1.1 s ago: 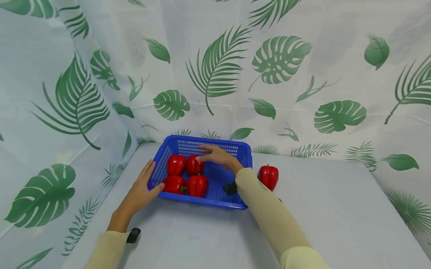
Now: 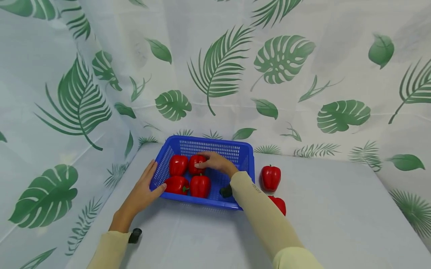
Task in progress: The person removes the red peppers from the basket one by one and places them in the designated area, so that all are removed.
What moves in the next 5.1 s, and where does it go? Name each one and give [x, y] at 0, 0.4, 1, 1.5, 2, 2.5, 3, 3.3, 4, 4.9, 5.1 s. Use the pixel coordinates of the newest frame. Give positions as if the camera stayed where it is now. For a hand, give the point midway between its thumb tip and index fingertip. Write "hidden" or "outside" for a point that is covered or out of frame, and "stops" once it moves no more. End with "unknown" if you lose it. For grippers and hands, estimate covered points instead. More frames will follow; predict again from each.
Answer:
red bell pepper: [197, 165] [197, 165] [197, 165] [197, 166] [198, 166] [199, 165] [199, 163] [200, 161] [206, 156] [221, 149] [225, 148]
right hand: [204, 160] [203, 162] [203, 162] [204, 162] [205, 161] [206, 160] [207, 157] [208, 155] [213, 151] [230, 144] [235, 142]

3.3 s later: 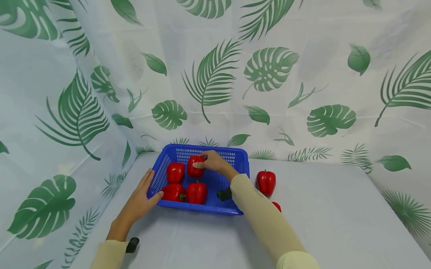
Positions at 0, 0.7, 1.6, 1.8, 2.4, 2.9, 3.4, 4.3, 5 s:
red bell pepper: [196, 167] [202, 162] [215, 154] [220, 153] [235, 152] [248, 154] [260, 160] [284, 168] [292, 182]
right hand: [204, 161] [208, 157] [224, 150] [229, 148] [245, 146] [258, 149] [270, 155] [295, 162] [303, 175]

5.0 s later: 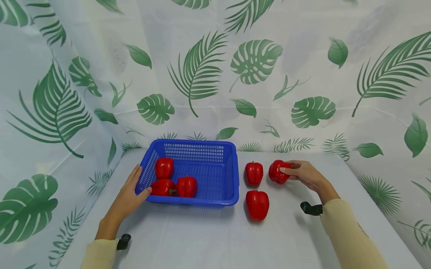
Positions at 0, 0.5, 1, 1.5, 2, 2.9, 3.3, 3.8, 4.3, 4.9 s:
right hand: [289, 166] [285, 171] [284, 170] [284, 169] [287, 159] [279, 146] [268, 145] [256, 141] [242, 139] [224, 142]

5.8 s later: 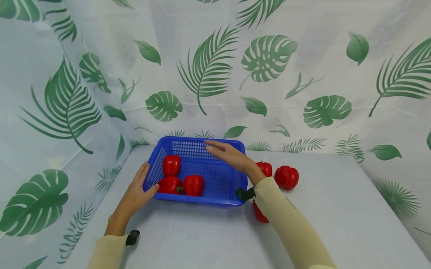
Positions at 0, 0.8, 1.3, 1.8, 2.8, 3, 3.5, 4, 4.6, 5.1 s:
red bell pepper: [194, 186] [194, 186] [194, 186] [194, 186] [193, 186] [193, 186] [193, 185] [192, 182] [195, 174] [201, 170]
right hand: [213, 146] [202, 157] [199, 163] [198, 168] [198, 179] [198, 180] [199, 180] [198, 175] [202, 167] [209, 163]

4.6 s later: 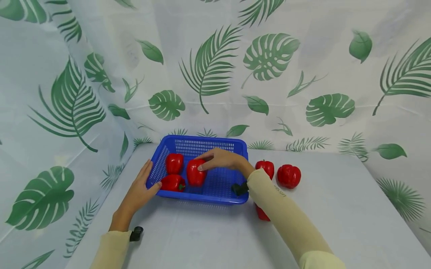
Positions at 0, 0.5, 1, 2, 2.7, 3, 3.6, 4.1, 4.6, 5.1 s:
red bell pepper: [197, 173] [203, 169] [209, 169] [231, 167] [249, 171] [258, 174] [276, 180] [294, 189] [298, 201] [295, 207]
right hand: [204, 166] [211, 161] [219, 160] [241, 159] [260, 163] [270, 165] [289, 172] [306, 180] [308, 191] [304, 197]

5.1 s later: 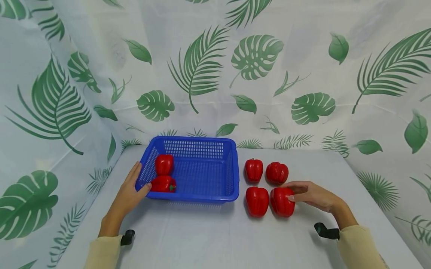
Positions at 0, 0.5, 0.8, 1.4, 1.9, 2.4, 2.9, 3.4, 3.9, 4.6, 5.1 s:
right hand: [291, 192] [292, 193] [293, 191] [295, 174] [282, 162] [258, 151] [241, 141] [221, 138] [205, 141] [190, 147] [179, 149]

